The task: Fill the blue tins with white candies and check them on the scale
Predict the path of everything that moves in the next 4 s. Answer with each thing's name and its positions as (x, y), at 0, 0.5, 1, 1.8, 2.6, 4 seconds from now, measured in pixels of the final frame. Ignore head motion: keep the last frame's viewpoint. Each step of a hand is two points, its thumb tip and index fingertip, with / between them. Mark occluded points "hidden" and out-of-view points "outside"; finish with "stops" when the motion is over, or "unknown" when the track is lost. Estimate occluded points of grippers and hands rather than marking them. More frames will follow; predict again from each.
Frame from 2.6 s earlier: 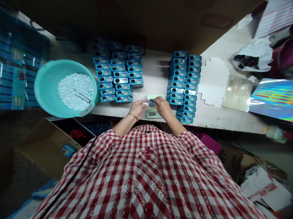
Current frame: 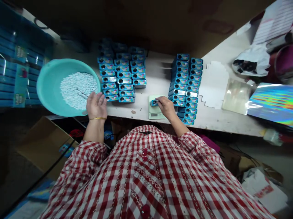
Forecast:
handful of white candies: hidden hidden hidden (119, 102) (142, 108) hidden
left hand: (96, 94)/(94, 92) (101, 87)/(92, 86) unknown
right hand: (158, 101)/(155, 101) (162, 111)/(159, 110) (161, 117)/(159, 116) (138, 108)/(135, 106) (151, 104)/(148, 105) (136, 127)/(134, 130)

